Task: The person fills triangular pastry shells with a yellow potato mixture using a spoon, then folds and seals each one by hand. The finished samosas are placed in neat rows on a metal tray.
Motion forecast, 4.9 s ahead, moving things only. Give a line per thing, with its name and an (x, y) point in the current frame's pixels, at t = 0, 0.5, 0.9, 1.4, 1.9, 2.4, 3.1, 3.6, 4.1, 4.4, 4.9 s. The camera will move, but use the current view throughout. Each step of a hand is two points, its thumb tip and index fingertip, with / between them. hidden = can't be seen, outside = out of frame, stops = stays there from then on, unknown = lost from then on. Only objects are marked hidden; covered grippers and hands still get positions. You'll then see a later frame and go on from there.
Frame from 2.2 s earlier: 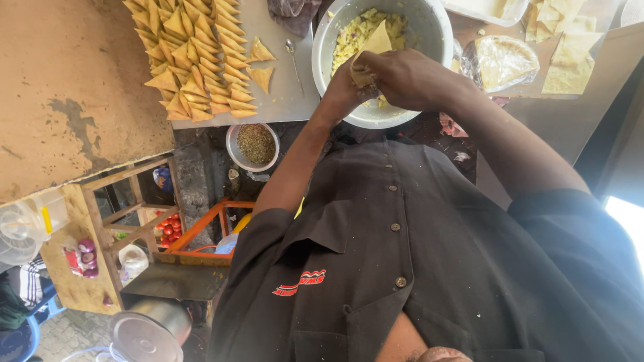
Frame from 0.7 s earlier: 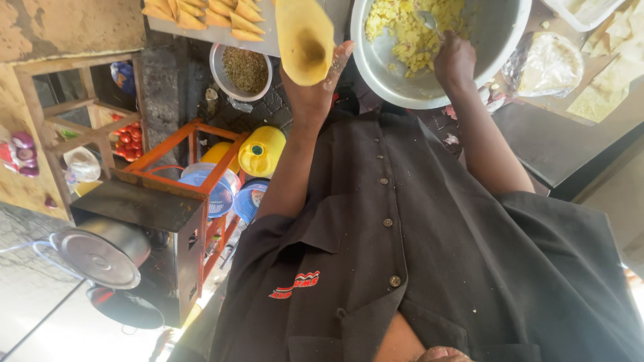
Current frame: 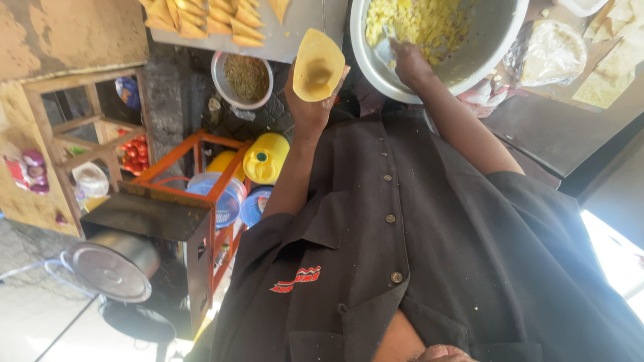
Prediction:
pastry cone folded into a samosa: (317, 66) (368, 45) (476, 25) (456, 38) (405, 31) (316, 53) (331, 64) (404, 61) (440, 45) (468, 30) (437, 34)
metal filling spoon: (388, 44) (445, 58) (530, 30) (502, 53) (500, 20) (413, 54) (417, 68) (433, 66) (482, 81) (516, 75) (470, 70)
left hand: (346, 72)/(321, 56) (378, 60)/(370, 36) (486, 56)/(486, 13) (463, 59)/(462, 21) (432, 48)/(417, 24) (351, 67)/(339, 44) (353, 72)/(336, 55) (416, 82)/(409, 49) (451, 67)/(457, 27) (467, 66)/(471, 17) (451, 63)/(443, 30)
right hand: (400, 57)/(390, 40) (458, 75)/(448, 65) (537, 93)/(542, 65) (533, 92)/(531, 72) (521, 62)/(514, 58) (436, 74)/(424, 59) (424, 79)/(411, 75) (465, 93)/(460, 75) (507, 119)/(501, 104) (540, 115)/(535, 95) (478, 78)/(469, 66)

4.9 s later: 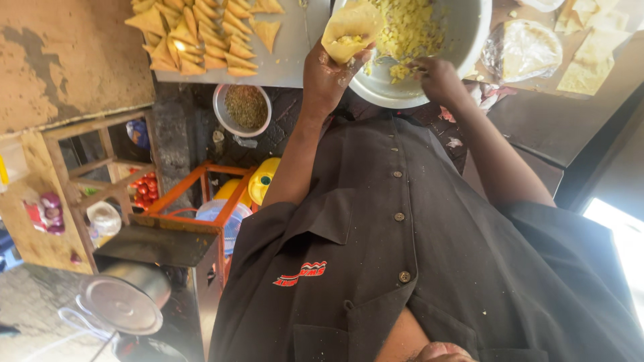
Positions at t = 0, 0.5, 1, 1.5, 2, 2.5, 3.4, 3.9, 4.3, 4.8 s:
pastry cone folded into a samosa: (351, 33) (313, 71) (345, 70) (379, 50) (383, 53) (315, 41) (335, 73) (386, 41) (383, 46) (349, 48)
metal filling spoon: (411, 66) (413, 62) (417, 55) (413, 72) (410, 75) (411, 71) (412, 67) (402, 65) (418, 62) (430, 39)
left hand: (368, 55)/(357, 29) (336, 83)/(325, 65) (361, 79)/(343, 53) (398, 71)/(386, 39) (394, 72)/(387, 38) (342, 65)/(326, 34) (351, 82)/(336, 61) (392, 65)/(379, 27) (396, 70)/(387, 36) (367, 63)/(354, 36)
right hand: (418, 72)/(409, 63) (410, 72)/(398, 71) (449, 75)/(434, 58) (445, 101)/(433, 83) (442, 98)/(437, 84) (437, 64)/(420, 57) (440, 73)/(426, 63) (437, 80)/(419, 73) (450, 78)/(442, 72) (468, 51)/(453, 42)

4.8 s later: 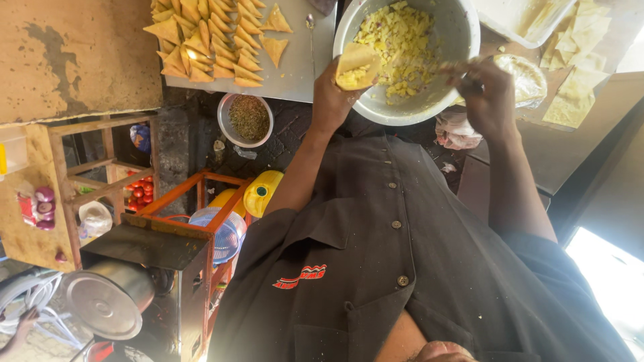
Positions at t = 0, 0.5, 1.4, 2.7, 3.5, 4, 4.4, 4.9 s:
pastry cone folded into a samosa: (357, 67) (357, 60) (394, 47) (387, 65) (431, 33) (480, 44) (444, 42) (427, 32)
metal filling spoon: (428, 68) (397, 58) hidden (420, 9) stops
left hand: (373, 82)/(362, 58) (372, 76)/(363, 53) (397, 76)/(389, 35) (386, 63)/(393, 60) (430, 33)/(431, 21) (489, 49)/(484, 35) (453, 48)/(443, 31) (434, 37)/(423, 25)
right hand: (461, 80)/(448, 71) (412, 80)/(405, 72) (388, 57)/(388, 42) (422, 44)/(424, 32) (450, 51)/(453, 42) (500, 55)/(510, 37) unknown

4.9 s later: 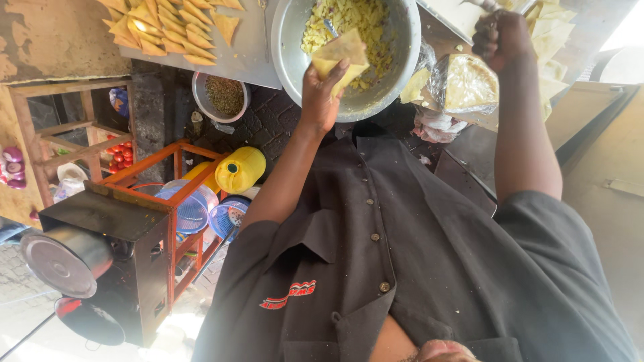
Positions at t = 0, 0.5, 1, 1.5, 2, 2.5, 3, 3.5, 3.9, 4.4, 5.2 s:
pastry cone folded into a samosa: (340, 57) (321, 55) (297, 56) (293, 51) (301, 48) (298, 41) (310, 49) (316, 61) (322, 71) (321, 58) (329, 86)
left hand: (343, 66)/(339, 48) (302, 66)/(311, 47) (268, 72)/(278, 48) (268, 63)/(277, 45) (279, 67)/(296, 43) (268, 51)/(280, 34) (293, 64)/(305, 44) (306, 83)/(321, 58) (305, 85)/(321, 56) (290, 61)/(320, 51) (311, 92)/(331, 85)
right hand: (484, 19)/(482, 17) (361, 104)/(345, 73) (324, 83)/(309, 54) (324, 72)/(316, 22) (307, 95)/(284, 49) (326, 81)/(324, 30) (308, 86)/(314, 68) (296, 71)/(308, 55) (312, 68)/(328, 40) (303, 102)/(303, 66) (338, 65)/(351, 23)

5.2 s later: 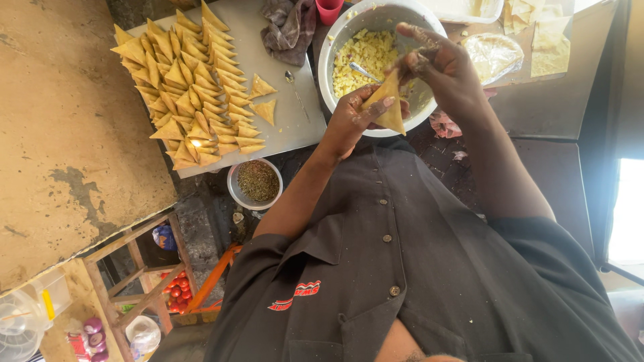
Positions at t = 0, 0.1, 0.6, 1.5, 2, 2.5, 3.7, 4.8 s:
pastry cone folded into a samosa: (386, 103) (385, 107) (384, 109) (368, 74) (381, 88) (366, 110) (274, 129) (274, 129)
left hand: (387, 101)/(397, 93) (385, 102)/(397, 94) (387, 101)/(397, 94) (354, 85)/(366, 73) (387, 107)/(378, 77) (351, 116)/(349, 98) (268, 128)/(255, 126) (431, 57)/(426, 50)
right hand: (404, 68)/(402, 35) (407, 73)/(401, 38) (401, 74)/(397, 42) (384, 96)/(383, 64) (391, 83)/(400, 35) (367, 84)/(363, 59) (427, 83)/(433, 64) (523, 1)/outside

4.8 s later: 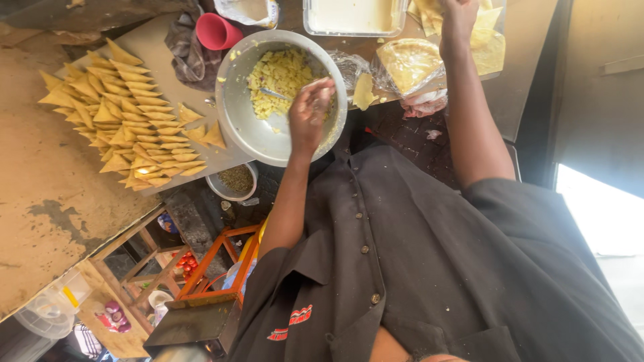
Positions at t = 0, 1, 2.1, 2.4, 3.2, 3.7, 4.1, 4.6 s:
thin flat pastry wrapper: (443, 10) (265, 150) (259, 156) (259, 159) (249, 159) (262, 162) (261, 171) (269, 161)
left hand: (326, 94)/(324, 81) (252, 155)/(259, 141) (238, 156)/(241, 145) (240, 160)/(243, 149) (229, 156)/(227, 143) (261, 179)/(258, 165) (261, 176)/(264, 165) (244, 170)/(245, 163)
right hand: outside (277, 149)/(276, 138) (281, 154)/(276, 151) (277, 160)/(274, 153) (269, 164)/(264, 154) (262, 167)/(261, 159) (255, 178)/(254, 166) (285, 161)/(280, 144)

